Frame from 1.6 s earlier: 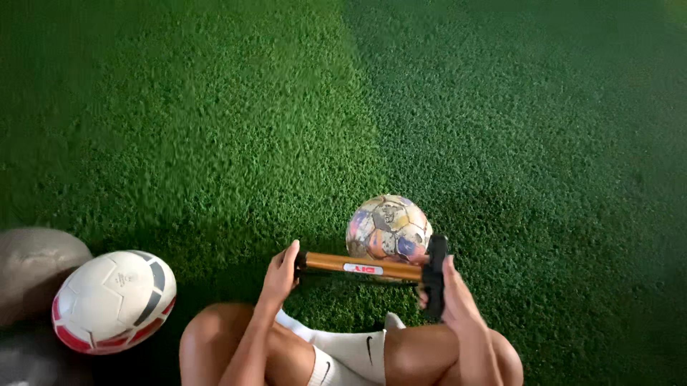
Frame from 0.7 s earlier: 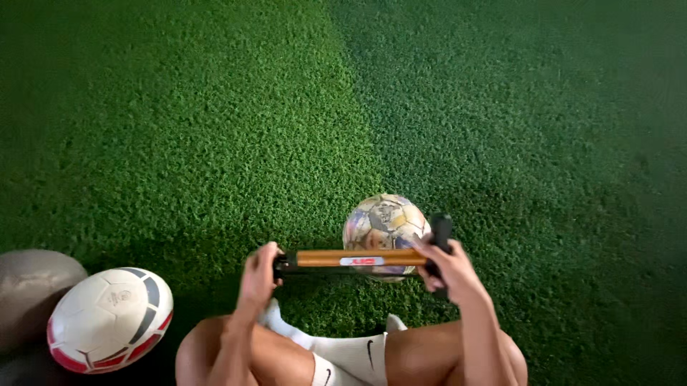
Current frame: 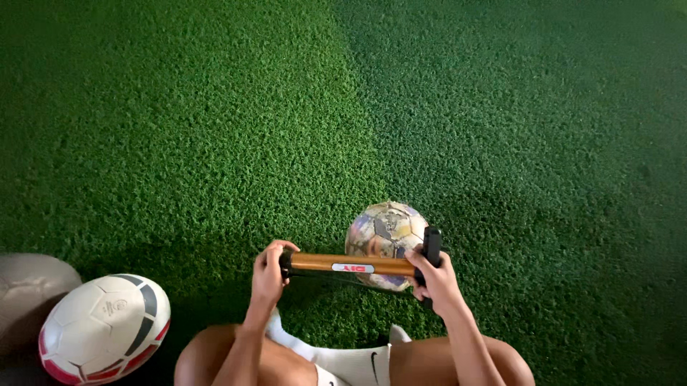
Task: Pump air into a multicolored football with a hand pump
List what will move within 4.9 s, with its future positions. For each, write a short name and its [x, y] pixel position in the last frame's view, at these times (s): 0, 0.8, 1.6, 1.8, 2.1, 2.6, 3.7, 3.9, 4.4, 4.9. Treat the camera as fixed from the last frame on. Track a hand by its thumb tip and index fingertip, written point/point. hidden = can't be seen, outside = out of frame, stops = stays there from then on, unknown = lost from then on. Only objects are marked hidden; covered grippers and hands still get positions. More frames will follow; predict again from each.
orange and black hand pump: [353, 265] [356, 267] [360, 269] [364, 267] [398, 267] [359, 264] [398, 267] [381, 266] [388, 267] [365, 267]
left hand: [281, 247]/[296, 250] [280, 250]/[298, 256] [289, 245]/[291, 262] [289, 241]/[290, 259] [269, 238]/[272, 252] [288, 240]/[292, 251] [271, 238]/[288, 252] [282, 241]/[298, 251] [276, 240]/[292, 247] [288, 242]/[296, 255]
right hand: [407, 250]/[415, 263] [412, 257]/[418, 262] [417, 259]/[420, 265] [422, 259]/[425, 265] [457, 261]/[454, 264] [416, 258]/[419, 264] [453, 261]/[452, 265] [440, 260]/[439, 264] [449, 260]/[445, 267] [422, 260]/[422, 269]

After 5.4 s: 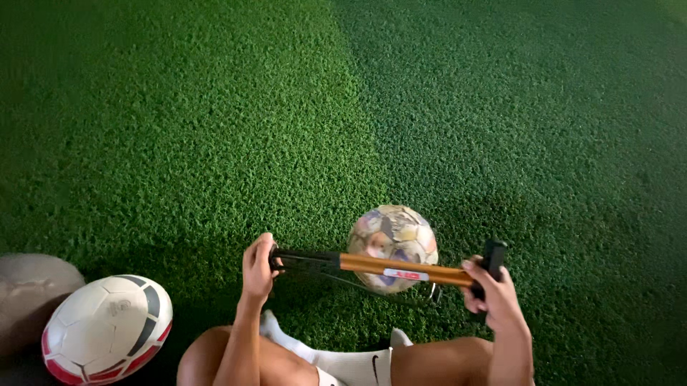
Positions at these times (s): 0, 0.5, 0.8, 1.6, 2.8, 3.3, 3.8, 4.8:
orange and black hand pump: [405, 270] [366, 267] [397, 271] [405, 273] [367, 273] [405, 274] [362, 272] [366, 270]
left hand: [269, 239]/[276, 253] [291, 243]/[297, 257] [274, 241]/[278, 254] [273, 246]/[279, 259] [290, 252]/[290, 265] [270, 244]/[274, 258] [291, 249]/[296, 260] [288, 246]/[293, 262]
right hand: [462, 267]/[459, 272] [420, 262]/[428, 272] [452, 266]/[450, 273] [461, 266]/[460, 275] [423, 269]/[425, 277] [463, 269]/[461, 277] [421, 267]/[424, 273] [425, 263]/[432, 276]

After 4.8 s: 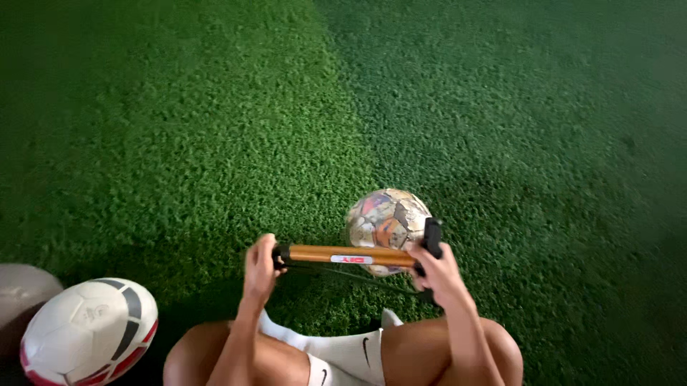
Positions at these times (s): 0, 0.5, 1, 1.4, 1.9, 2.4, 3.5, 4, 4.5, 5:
orange and black hand pump: [351, 255] [349, 260] [389, 260] [346, 259] [391, 261] [345, 257] [368, 258] [339, 264] [389, 257] [341, 265]
left hand: [271, 236]/[278, 251] [266, 241]/[276, 257] [251, 236]/[261, 252] [272, 239]/[280, 257] [244, 237]/[251, 252] [276, 234]/[283, 248] [254, 229]/[261, 244] [273, 233]/[277, 238] [244, 233]/[253, 247] [271, 238]/[279, 245]
right hand: [410, 244]/[417, 256] [406, 247]/[412, 261] [446, 246]/[454, 257] [404, 250]/[408, 262] [448, 249]/[456, 261] [404, 250]/[406, 258] [431, 249]/[434, 255] [394, 265]/[399, 275] [454, 248]/[447, 256] [403, 273]/[399, 267]

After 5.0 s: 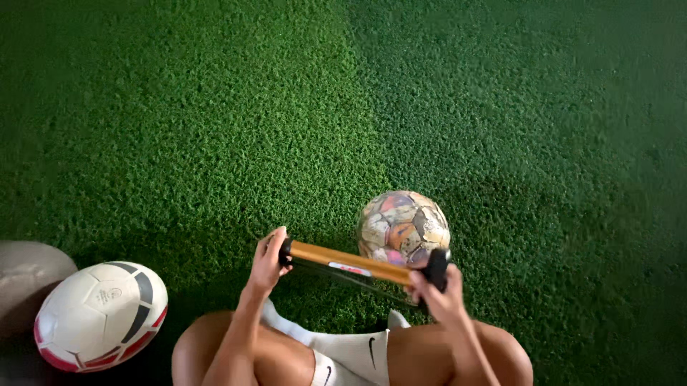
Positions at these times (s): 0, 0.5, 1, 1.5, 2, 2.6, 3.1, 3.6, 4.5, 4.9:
orange and black hand pump: [351, 263] [358, 259] [373, 262] [345, 271] [398, 254] [354, 254] [348, 265] [386, 258] [400, 262] [355, 263]
left hand: [282, 231]/[288, 238] [271, 229]/[277, 244] [267, 227]/[278, 238] [286, 233]/[290, 250] [262, 225]/[276, 236] [285, 226]/[286, 239] [286, 231]/[287, 242] [265, 226]/[276, 244] [258, 228]/[273, 243] [277, 233]/[287, 247]
right hand: [414, 275]/[409, 270] [427, 255]/[425, 257] [443, 283]/[440, 268] [395, 289]/[394, 284] [471, 254]/[451, 259] [416, 256]/[405, 264] [410, 267]/[411, 270] [449, 260]/[446, 263] [459, 262]/[462, 267] [413, 264]/[420, 276]

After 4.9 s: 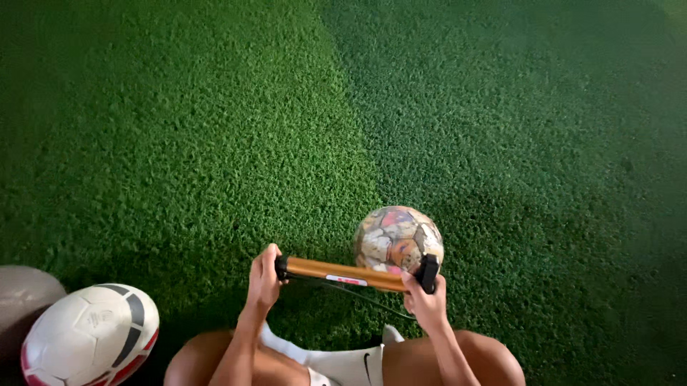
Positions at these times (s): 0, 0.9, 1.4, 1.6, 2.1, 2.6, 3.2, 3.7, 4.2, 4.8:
orange and black hand pump: [347, 274] [349, 272] [388, 270] [353, 268] [402, 280] [336, 296] [396, 340] [388, 323] [354, 323] [435, 328]
left hand: [269, 247]/[279, 261] [272, 247]/[282, 264] [253, 243]/[262, 261] [272, 248]/[280, 265] [264, 247]/[274, 268] [276, 258]/[282, 275] [286, 277]/[308, 265] [288, 283]/[318, 287] [285, 289]/[311, 271] [280, 284]/[306, 271]
right hand: [404, 274]/[410, 286] [407, 269]/[411, 279] [448, 262]/[452, 277] [413, 265]/[421, 281] [467, 272]/[473, 288] [398, 309]/[391, 290] [492, 357]/[461, 346] [468, 328]/[442, 317] [423, 334]/[415, 325] [521, 336]/[490, 327]

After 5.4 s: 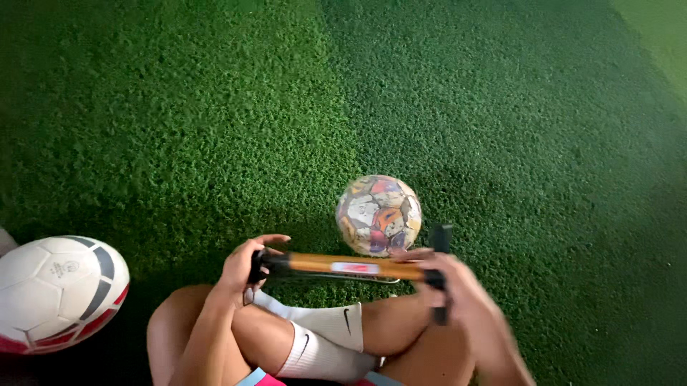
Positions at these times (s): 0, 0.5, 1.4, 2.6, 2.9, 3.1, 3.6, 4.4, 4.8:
orange and black hand pump: [354, 267] [342, 287] [326, 273] [384, 296] [337, 287] [322, 283] [392, 310] [402, 298] [319, 284]
left hand: [260, 246]/[287, 238] [266, 251]/[290, 239] [264, 246]/[289, 247] [268, 246]/[297, 242] [273, 245]/[303, 240] [269, 244]/[298, 238] [267, 239]/[296, 230] [253, 235]/[283, 226] [263, 240]/[290, 245]
right hand: [421, 265]/[400, 263] [409, 300]/[390, 291] [392, 282]/[370, 273] [457, 311]/[430, 301] [400, 301]/[393, 295] [378, 295]/[360, 296] [486, 331]/[453, 311] [511, 312]/[471, 271] [390, 293]/[367, 278]

